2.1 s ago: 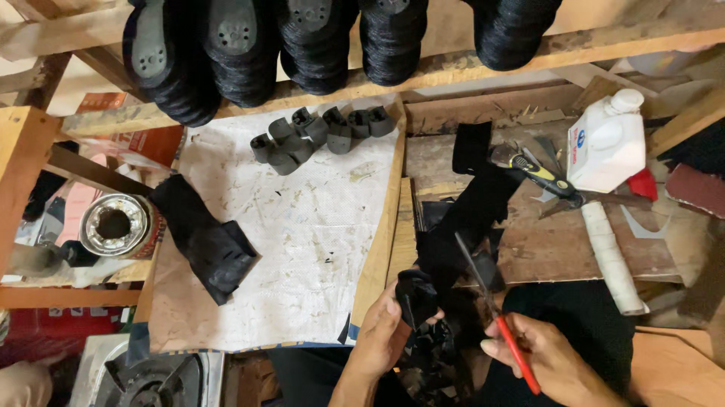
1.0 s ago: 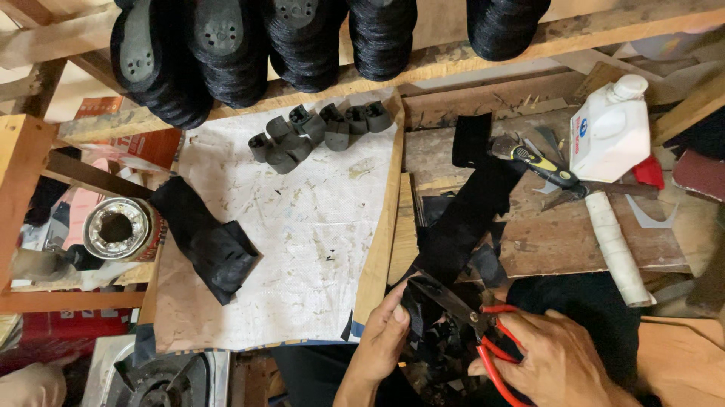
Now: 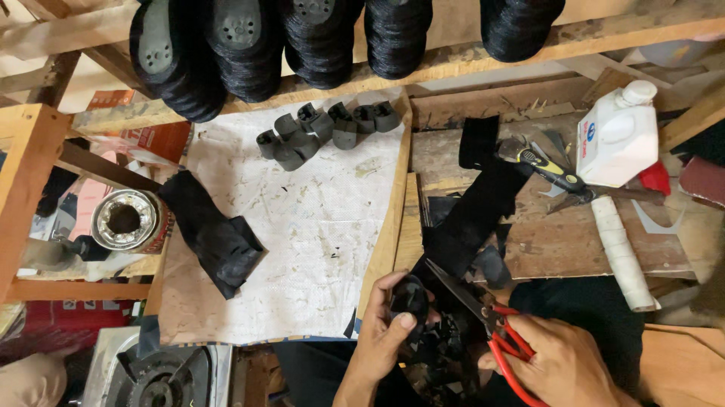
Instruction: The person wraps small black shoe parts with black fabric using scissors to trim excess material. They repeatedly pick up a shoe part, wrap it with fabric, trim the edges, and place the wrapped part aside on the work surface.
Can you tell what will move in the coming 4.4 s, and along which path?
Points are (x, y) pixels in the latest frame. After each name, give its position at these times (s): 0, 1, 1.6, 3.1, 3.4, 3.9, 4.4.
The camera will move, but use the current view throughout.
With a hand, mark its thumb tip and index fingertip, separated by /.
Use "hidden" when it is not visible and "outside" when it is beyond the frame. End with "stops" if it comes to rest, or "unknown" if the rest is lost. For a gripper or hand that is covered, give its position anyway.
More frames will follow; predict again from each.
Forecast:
red-handled scissors: (491, 320) (475, 323) (480, 327) (486, 335) (483, 332) (481, 327) (486, 331)
left hand: (414, 316)/(411, 277) (431, 327)/(420, 287) (401, 310)/(414, 281) (399, 310)/(402, 280) (393, 302)/(401, 275) (403, 301)/(406, 274) (387, 291)/(412, 275)
right hand: (489, 354)/(494, 317) (471, 366)/(485, 320) (479, 364)/(489, 323) (490, 376)/(497, 347) (486, 378)/(492, 333) (482, 371)/(491, 322) (489, 375)/(494, 333)

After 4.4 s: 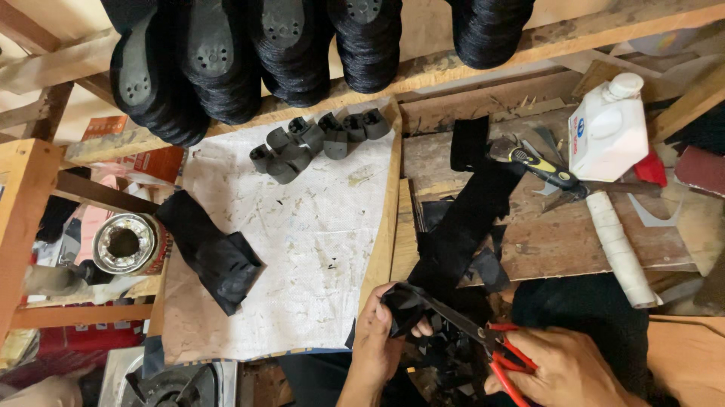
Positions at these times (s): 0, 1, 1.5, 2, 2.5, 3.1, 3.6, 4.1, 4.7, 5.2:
red-handled scissors: (486, 338) (489, 343) (484, 337) (486, 340) (482, 336) (477, 331) (493, 331) (472, 338) (478, 352) (515, 281)
black fabric-wrapped shoe heel: (404, 309) (410, 319) (413, 313) (408, 315) (414, 320) (419, 326) (397, 309) (414, 324) (417, 332) (420, 335)
left hand: (381, 305)/(407, 286) (374, 319)/(413, 293) (408, 329)/(407, 287) (387, 317)/(405, 286) (397, 326)/(413, 293) (419, 333)/(423, 300) (371, 312)/(403, 284) (381, 317)/(425, 291) (383, 320)/(437, 306) (384, 325)/(426, 300)
right hand: (490, 384)/(494, 339) (499, 392)/(503, 349) (490, 384)/(497, 339) (492, 391)/(498, 349) (485, 384)/(490, 334) (485, 380)/(491, 331) (495, 377)/(497, 323) (482, 390)/(482, 327) (494, 400)/(492, 355) (516, 309)/(534, 286)

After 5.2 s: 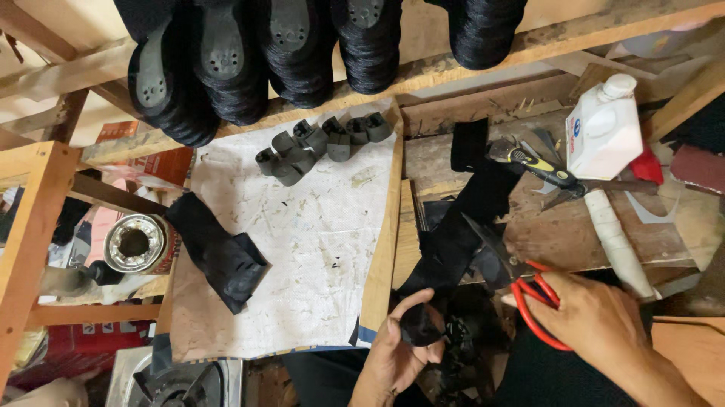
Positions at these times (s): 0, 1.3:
red-handled scissors: (513, 271) (523, 218)
left hand: (386, 315)/(427, 291) (419, 319)/(426, 288)
right hand: (516, 299)/(533, 278) (465, 321)/(462, 292)

